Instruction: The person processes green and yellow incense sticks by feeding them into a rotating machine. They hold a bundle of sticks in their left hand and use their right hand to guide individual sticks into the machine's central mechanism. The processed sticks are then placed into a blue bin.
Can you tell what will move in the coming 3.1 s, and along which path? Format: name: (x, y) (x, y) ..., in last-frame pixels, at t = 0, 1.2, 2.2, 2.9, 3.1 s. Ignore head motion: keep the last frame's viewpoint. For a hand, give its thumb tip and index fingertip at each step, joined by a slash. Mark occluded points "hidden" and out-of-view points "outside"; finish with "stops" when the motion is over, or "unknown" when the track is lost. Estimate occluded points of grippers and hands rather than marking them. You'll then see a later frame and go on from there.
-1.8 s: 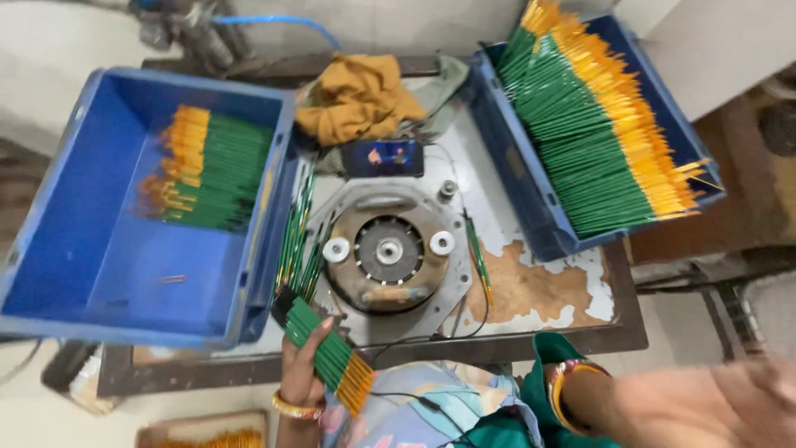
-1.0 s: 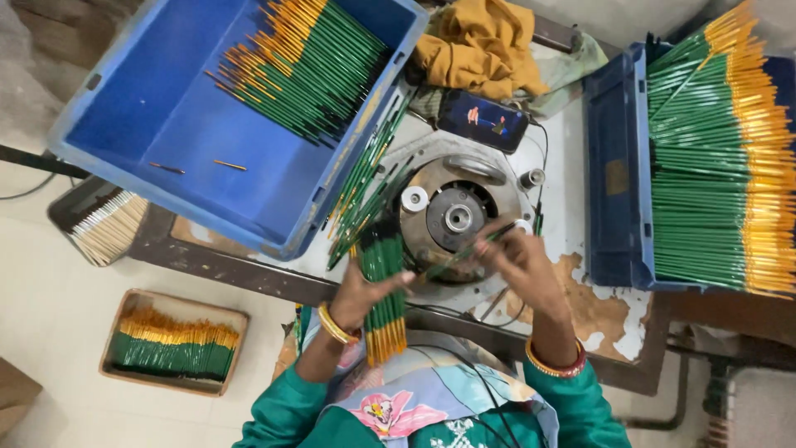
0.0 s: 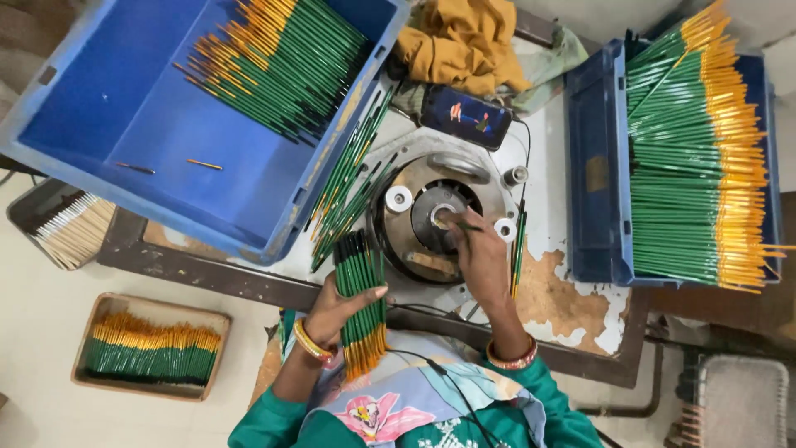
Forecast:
large bundle of green and yellow sticks: (361, 302) (357, 294) (355, 289) (367, 285) (358, 279)
small bunch of green and yellow sticks: (463, 224) (460, 212) (467, 213) (414, 270) (507, 241)
left hand: (379, 285)/(376, 270) (378, 281)/(375, 270) (368, 269)/(366, 257) (391, 289)/(387, 266) (383, 276)/(376, 259)
right hand: (452, 222)/(449, 215) (450, 215)/(448, 206) (463, 218)/(469, 202) (426, 258)/(428, 248) (465, 244)/(460, 240)

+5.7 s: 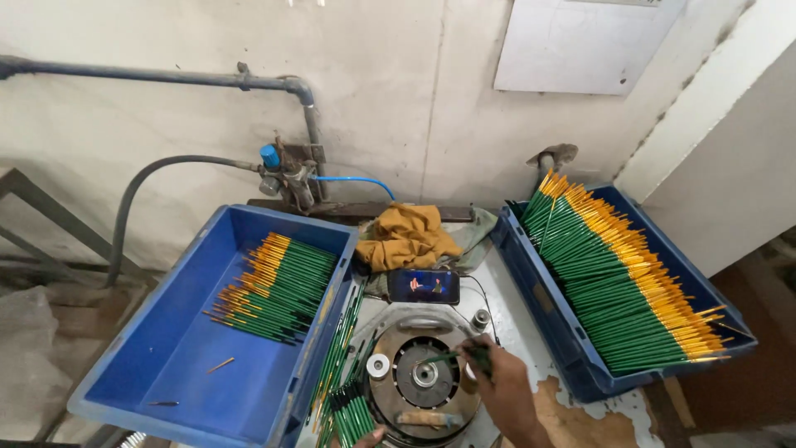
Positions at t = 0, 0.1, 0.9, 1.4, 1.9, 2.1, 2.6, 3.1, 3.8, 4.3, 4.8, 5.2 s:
small bunch of green and yellow sticks: (480, 361) (432, 368) (421, 405) (437, 379) (416, 397) (456, 388) (431, 360) (408, 428) (435, 377) (470, 388) (435, 372) (425, 382)
right hand: (455, 365)/(456, 351) (442, 372)/(439, 352) (418, 422)/(423, 407) (439, 386)/(436, 360) (410, 419)/(417, 406) (436, 390)/(437, 383) (432, 368)/(427, 348) (399, 445)/(412, 436) (438, 386)/(432, 362) (444, 387)/(450, 378) (438, 381)/(441, 371) (429, 392)/(423, 365)

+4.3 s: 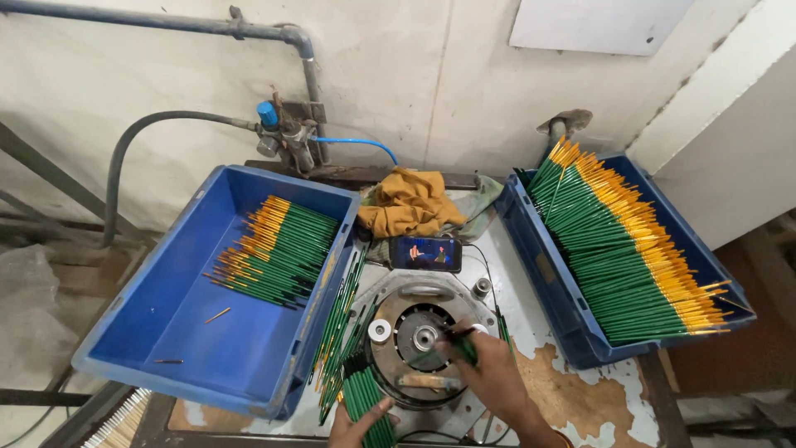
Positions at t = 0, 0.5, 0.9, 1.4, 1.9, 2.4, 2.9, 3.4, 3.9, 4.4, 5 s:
large bundle of green and yellow sticks: (367, 407) (361, 409) (362, 399) (365, 401) (364, 403) (367, 403) (371, 436) (379, 444) outside outside outside
small bunch of green and yellow sticks: (466, 348) (430, 331) (421, 341) (472, 333) (432, 333) (462, 349) (434, 345) (434, 401) (443, 359) (443, 363) (494, 354)
left hand: (384, 399)/(374, 390) (373, 403)/(372, 402) (389, 409)/(373, 384) (381, 397)/(373, 392) (382, 410)/(378, 399) (388, 404)/(378, 391) (379, 422)/(381, 415) (401, 445)/(396, 416) (383, 437)/(381, 425) (386, 444)/(382, 431) (379, 437)/(379, 432)
right hand: (441, 347)/(447, 338) (434, 339)/(437, 330) (425, 350)/(419, 324) (450, 330)/(449, 321) (434, 341)/(436, 328) (437, 348)/(443, 338) (438, 353)/(443, 344) (415, 412)/(417, 397) (444, 365)/(440, 338) (440, 364)/(437, 343) (468, 346)/(474, 337)

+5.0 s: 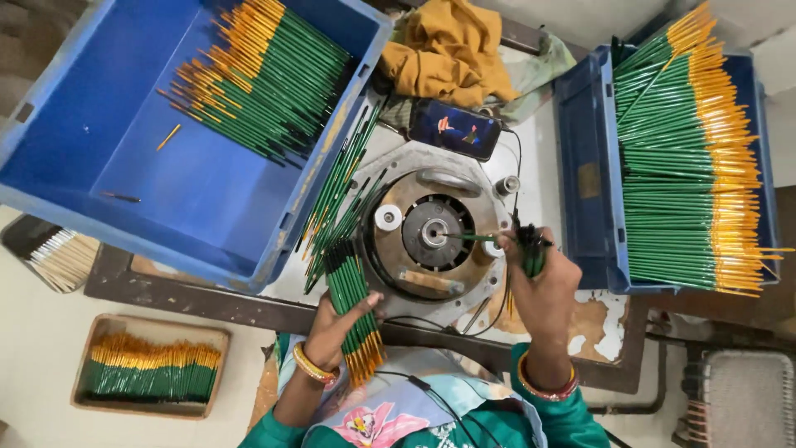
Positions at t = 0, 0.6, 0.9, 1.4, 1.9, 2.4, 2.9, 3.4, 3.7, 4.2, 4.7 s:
large bundle of green and yellow sticks: (354, 314) (355, 315) (356, 314) (311, 302) (315, 289) (335, 297) (335, 306) (347, 298) stops
small bunch of green and yellow sticks: (532, 256) (461, 243) (499, 261) (505, 289) (668, 248) hidden hidden hidden hidden hidden hidden
left hand: (371, 296)/(372, 289) (376, 305)/(372, 293) (375, 301)/(373, 285) (324, 293)/(327, 287) (333, 270)/(328, 273) (354, 283)/(348, 265) (357, 285)/(349, 270) (368, 280)/(360, 262) stops
right hand: (502, 238)/(514, 231) (457, 250)/(461, 224) (476, 245)/(479, 238) (501, 304)/(499, 288) (677, 226)/(678, 210) (664, 244)/(657, 216) (636, 199)/(641, 201) (635, 195)/(640, 198) stops

